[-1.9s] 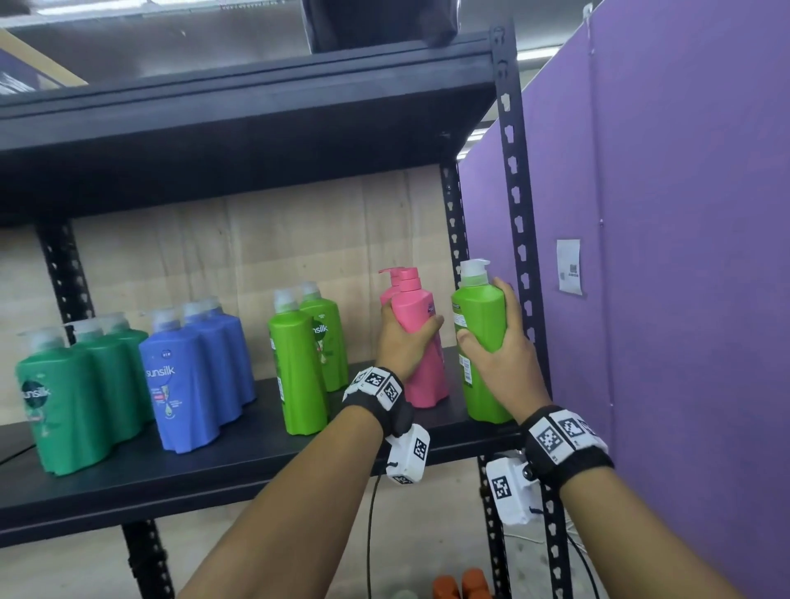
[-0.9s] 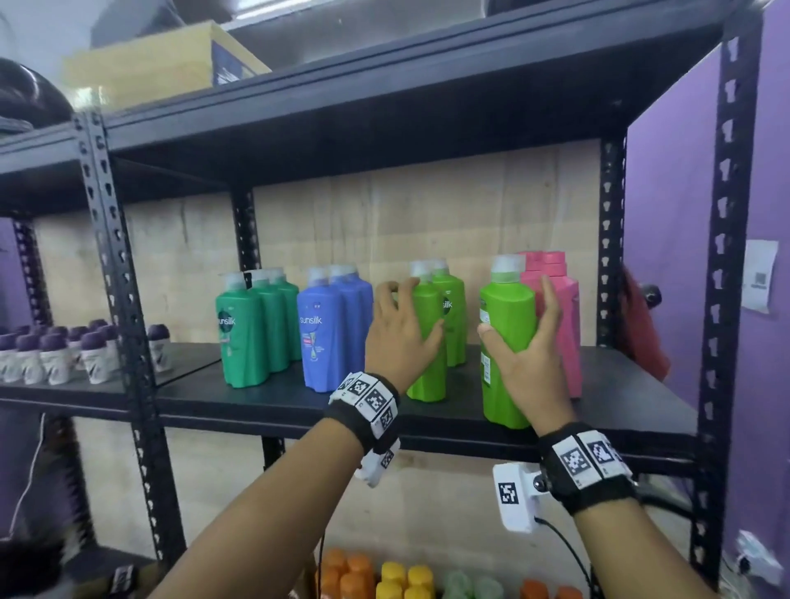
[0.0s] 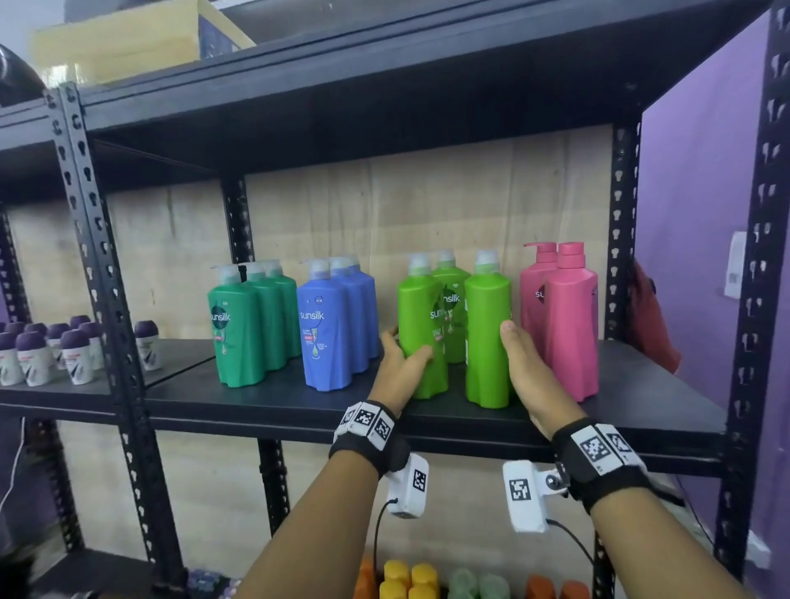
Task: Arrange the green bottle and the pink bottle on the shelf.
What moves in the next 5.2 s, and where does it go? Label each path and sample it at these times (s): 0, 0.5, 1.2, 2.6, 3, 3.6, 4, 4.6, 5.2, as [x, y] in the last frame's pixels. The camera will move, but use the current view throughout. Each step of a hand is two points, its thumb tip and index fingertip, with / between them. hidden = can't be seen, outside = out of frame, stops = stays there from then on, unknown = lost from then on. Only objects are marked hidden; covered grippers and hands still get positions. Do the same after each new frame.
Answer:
lime green pump bottle: [488, 336] [479, 335] stops
lime green pump bottle: [422, 331] [420, 331] [411, 334] [425, 335] [427, 335] [429, 334] [442, 325] [451, 323] [455, 321]
left hand: [430, 350]/[403, 325] [440, 345]/[398, 331] [407, 341]/[392, 330] [387, 256]/[398, 273] [385, 254]/[397, 274] [414, 326]/[402, 299] [432, 321]/[428, 317] [442, 322]/[439, 325] [445, 319]/[443, 322]
right hand: [508, 320]/[504, 309] [488, 345]/[501, 323] [468, 364]/[485, 341] [466, 363]/[496, 337] [470, 363]/[496, 339] [467, 361]/[490, 337] [466, 360]/[488, 338] [466, 360]/[485, 340] [469, 363]/[482, 341]

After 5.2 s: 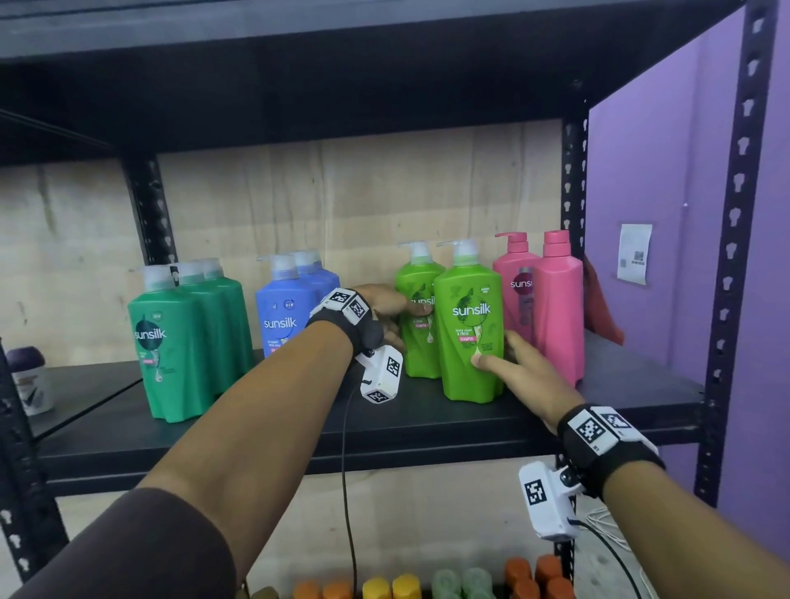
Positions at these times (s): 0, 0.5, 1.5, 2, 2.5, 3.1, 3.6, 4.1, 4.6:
lime green pump bottle: [469, 329] [441, 327] [429, 329] [429, 328] [433, 319] stops
lime green pump bottle: [420, 316] [408, 317] [432, 299] stops
pink pump bottle: [558, 314] [558, 314] [558, 314] [558, 314] [558, 314] [561, 314] [564, 314] [614, 311] [612, 310]
left hand: [430, 314]/[423, 317] [405, 260]/[405, 290] [429, 327]/[412, 300] [427, 329]/[402, 321] [477, 334]/[459, 343] [523, 353]/[511, 361] [529, 370]/[518, 380] [566, 333]/[550, 350] [548, 275]/[527, 286]
right hand: [472, 360]/[476, 335] [452, 366]/[465, 344] [447, 370]/[450, 339] [464, 378]/[469, 376] [543, 342]/[539, 351] [547, 345]/[583, 304] [547, 353]/[582, 303] [600, 354]/[640, 300] [599, 354]/[644, 307]

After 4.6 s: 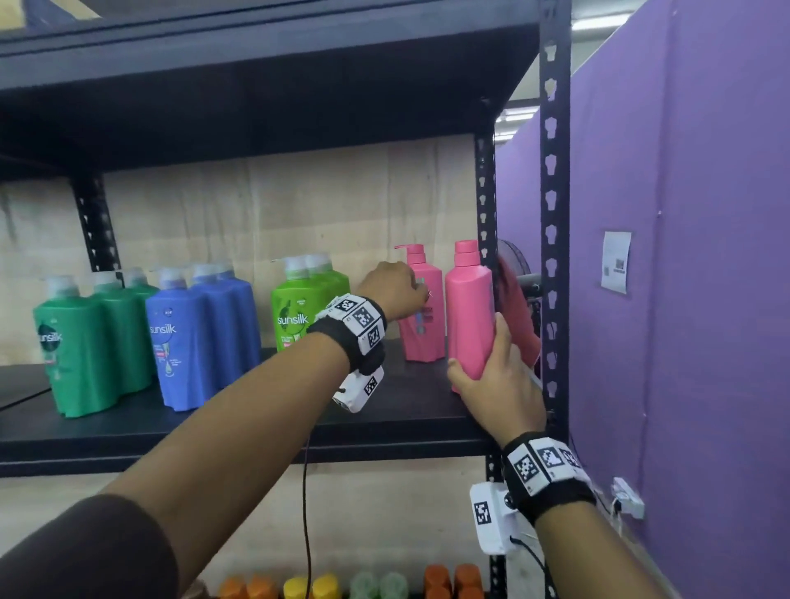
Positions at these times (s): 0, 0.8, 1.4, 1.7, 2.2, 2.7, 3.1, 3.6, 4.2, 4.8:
pink pump bottle: [470, 321] [469, 316] [470, 317] [469, 318] [469, 316] [457, 330] [445, 332] [430, 330] stops
pink pump bottle: [422, 309] [425, 308] [425, 315] [422, 318] [422, 315] [405, 314] [405, 314] hidden hidden hidden
left hand: [423, 287]/[408, 297] [437, 294]/[400, 269] [441, 303]/[401, 272] [438, 306]/[399, 272] [434, 317]/[389, 282] [424, 340]/[416, 338] [436, 382]/[433, 371] [424, 382]/[407, 369] [415, 376]/[400, 370] [416, 387]/[402, 377]
right hand: [454, 363]/[504, 319] [450, 363]/[501, 317] [451, 362]/[504, 316] [450, 362]/[503, 316] [450, 363]/[502, 318] [453, 368]/[480, 340] [456, 363]/[448, 351] [453, 381]/[467, 395] [439, 384]/[461, 392] [436, 381]/[458, 391]

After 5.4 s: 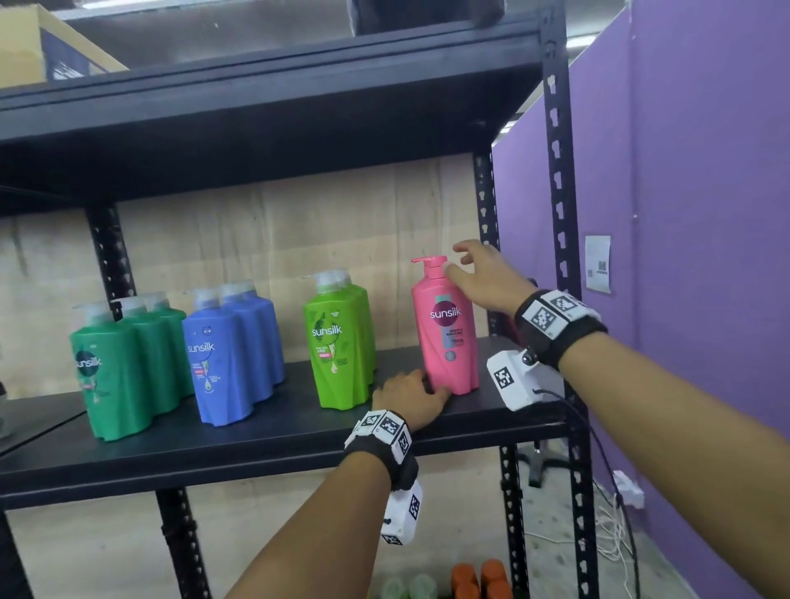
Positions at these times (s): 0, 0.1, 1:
right hand: [445, 264]/[452, 249] [438, 253]/[434, 246] [428, 250]/[415, 260]

